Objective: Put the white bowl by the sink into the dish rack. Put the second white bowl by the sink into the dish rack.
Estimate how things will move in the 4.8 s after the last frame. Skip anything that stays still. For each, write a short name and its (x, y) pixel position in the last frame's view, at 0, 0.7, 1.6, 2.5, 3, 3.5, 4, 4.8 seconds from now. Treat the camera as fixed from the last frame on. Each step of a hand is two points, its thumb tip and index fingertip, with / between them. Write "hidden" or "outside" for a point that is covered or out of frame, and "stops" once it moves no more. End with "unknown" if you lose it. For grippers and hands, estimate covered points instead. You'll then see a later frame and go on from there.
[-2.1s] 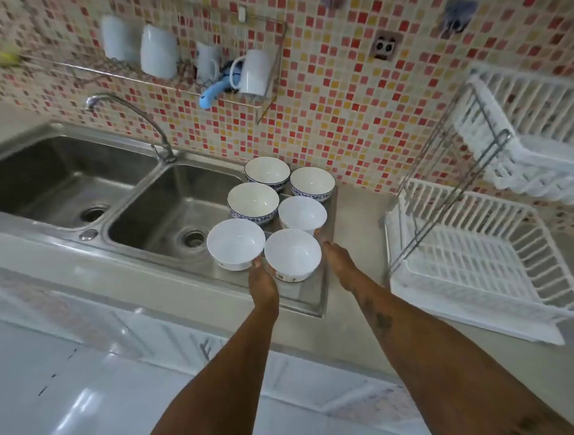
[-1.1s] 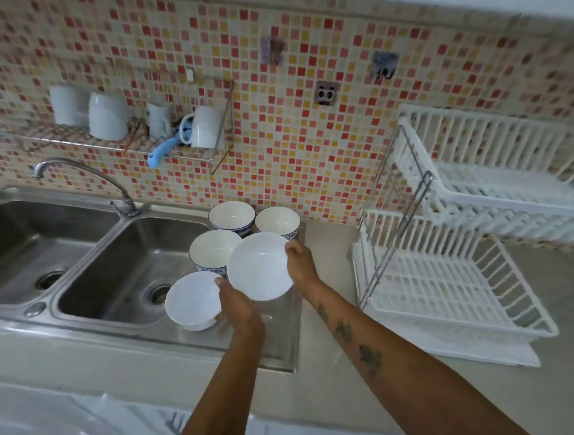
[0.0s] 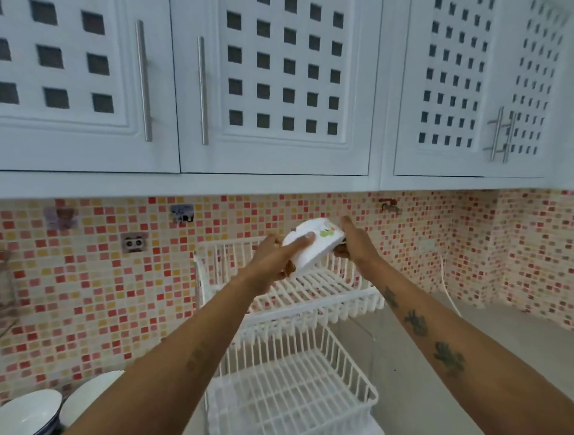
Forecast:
white bowl with cartoon print: (314, 244) (335, 277) (330, 284) stops
white bowl with cartoon print: outside outside outside outside outside outside outside (314, 243)
left hand: (313, 235)/(297, 244) (346, 291)/(315, 262) (232, 252)/(219, 247) outside outside outside outside (300, 223)/(315, 238)
right hand: (340, 217)/(325, 238) (338, 263)/(335, 267) (276, 236)/(272, 237) outside outside outside (46, 318)/(77, 302) (346, 218)/(343, 215)

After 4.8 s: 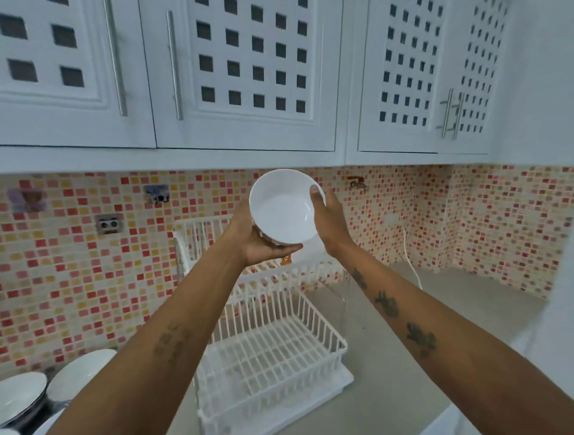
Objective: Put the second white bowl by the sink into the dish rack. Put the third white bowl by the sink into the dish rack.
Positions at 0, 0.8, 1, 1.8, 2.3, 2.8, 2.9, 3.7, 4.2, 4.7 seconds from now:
white bowl with cartoon print: (286, 207) (303, 224) (304, 229) (303, 240) (309, 244) stops
white bowl with cartoon print: (49, 424) (49, 424) (49, 424) (49, 424) (49, 424) (49, 424) (49, 424) (68, 432) (69, 433) (40, 291)
left hand: (273, 191)/(287, 205) (315, 238)/(294, 216) (317, 244)/(297, 221) (318, 251)/(293, 224) (196, 212)/(193, 216) outside outside outside outside outside/(14, 282)
right hand: (314, 186)/(312, 185) (316, 208)/(315, 224) (314, 214)/(316, 229) (318, 227)/(323, 232) (241, 197)/(242, 207) (28, 290)/(23, 293) (23, 315)/(20, 315) (92, 418)/(99, 406) (101, 423)/(100, 411) (87, 288)/(87, 265)

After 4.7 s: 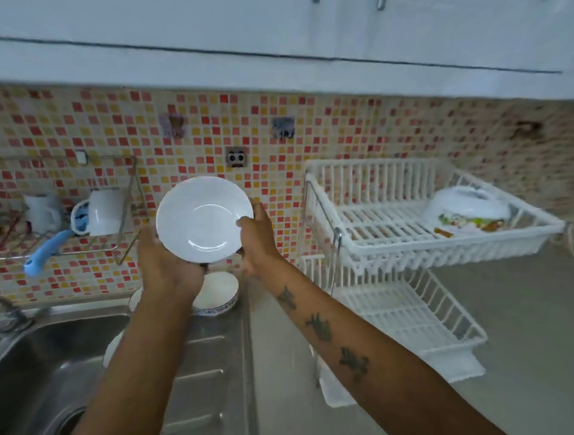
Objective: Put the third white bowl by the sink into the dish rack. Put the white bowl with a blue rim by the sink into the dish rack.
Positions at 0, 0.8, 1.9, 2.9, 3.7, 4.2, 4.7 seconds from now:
white bowl with cartoon print: (205, 220) (549, 156) (501, 197) (497, 201) stops
white bowl with blue rim: (113, 350) (113, 350) (113, 350) (113, 350) (113, 350) (140, 344) (148, 343)
left hand: (170, 215)/(183, 206) (522, 128)/(513, 144) (513, 227)/(474, 185) (407, 154)/(367, 139) (30, 293)/(37, 307) (103, 340)/(109, 347) (116, 350)/(121, 345)
right hand: (239, 223)/(237, 199) outside (504, 185)/(498, 182) (451, 139)/(459, 125) (104, 261)/(131, 244) (156, 328)/(169, 315) (171, 334)/(175, 321)

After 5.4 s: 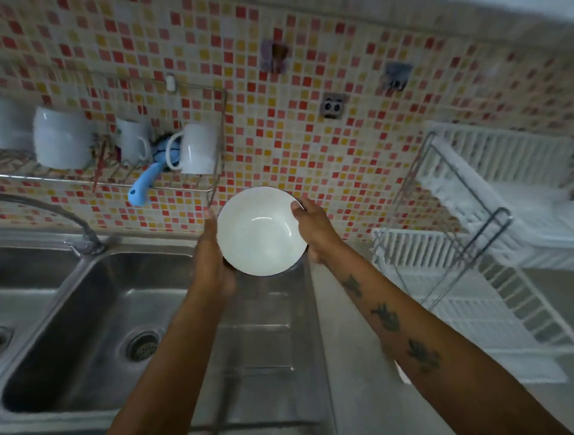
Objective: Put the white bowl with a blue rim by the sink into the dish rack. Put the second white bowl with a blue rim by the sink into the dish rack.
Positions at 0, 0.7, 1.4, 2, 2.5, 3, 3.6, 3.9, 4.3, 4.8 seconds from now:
white bowl with blue rim: (262, 231) outside (556, 197) (538, 204) (527, 214) stops
white bowl with blue rim: (269, 250) (269, 250) (269, 250) (269, 250) (269, 250) (269, 250) (284, 245) (283, 245) (284, 248) (310, 181)
left hand: (214, 213)/(233, 205) outside outside/(540, 166) (542, 230)/(528, 167) (533, 128)/(477, 122) (290, 185)/(277, 191) (272, 247)/(267, 255) (276, 253)/(267, 256) (277, 263)/(267, 249) (269, 172)/(288, 187)
right hand: (295, 201)/(289, 196) outside outside/(556, 178) (562, 189)/(540, 192) (573, 120)/(553, 114) (323, 170)/(330, 189) (292, 243)/(309, 246) (293, 254)/(305, 248) (294, 262)/(301, 253) (326, 207)/(330, 189)

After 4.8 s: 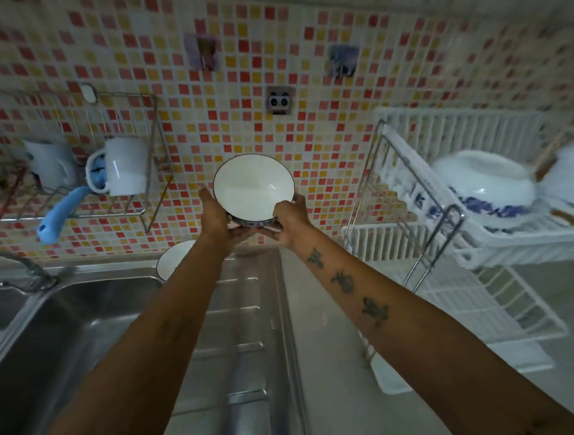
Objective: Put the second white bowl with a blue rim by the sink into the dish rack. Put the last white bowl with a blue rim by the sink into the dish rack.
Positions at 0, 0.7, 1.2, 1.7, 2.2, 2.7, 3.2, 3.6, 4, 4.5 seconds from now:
white bowl with blue rim: (254, 189) outside outside outside (537, 173) (506, 177) (479, 184) stops
white bowl with blue rim: (175, 260) (175, 260) (175, 260) (175, 260) (175, 260) (175, 260) (175, 260) (175, 260) (175, 260) (189, 261)
left hand: (205, 185)/(235, 197) (492, 8)/(524, 65) outside (567, 201)/(520, 126) (542, 219)/(496, 145) (534, 224)/(492, 143) (507, 127)/(446, 106) (266, 165)/(240, 170) (153, 241)/(140, 248) (165, 271)/(161, 266)
right hand: (276, 215)/(281, 193) outside outside (542, 126)/(509, 141) (527, 146)/(488, 156) (519, 149)/(491, 160) (531, 93)/(540, 58) (280, 132)/(276, 93) (210, 206)/(215, 193) (210, 256)/(218, 257)

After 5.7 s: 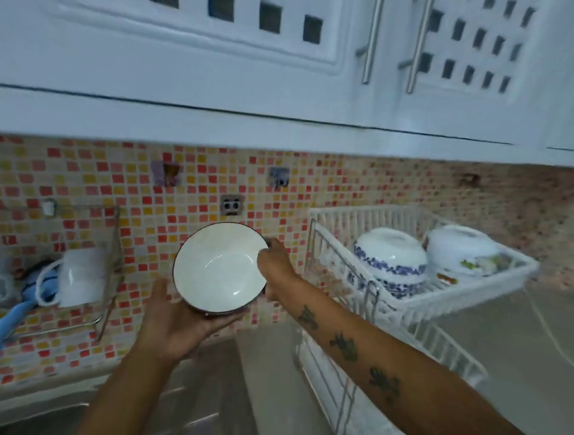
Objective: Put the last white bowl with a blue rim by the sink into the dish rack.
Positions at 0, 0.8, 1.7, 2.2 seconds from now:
white bowl with blue rim: (222, 268) (452, 213) (408, 231) (410, 241)
left hand: (171, 265)/(215, 264) (478, 197)/(446, 202) (448, 254)/(392, 215) (452, 262)/(387, 225)
right hand: (263, 257)/(255, 242) (519, 152)/(450, 166) (419, 212)/(403, 212) (422, 219)/(399, 226)

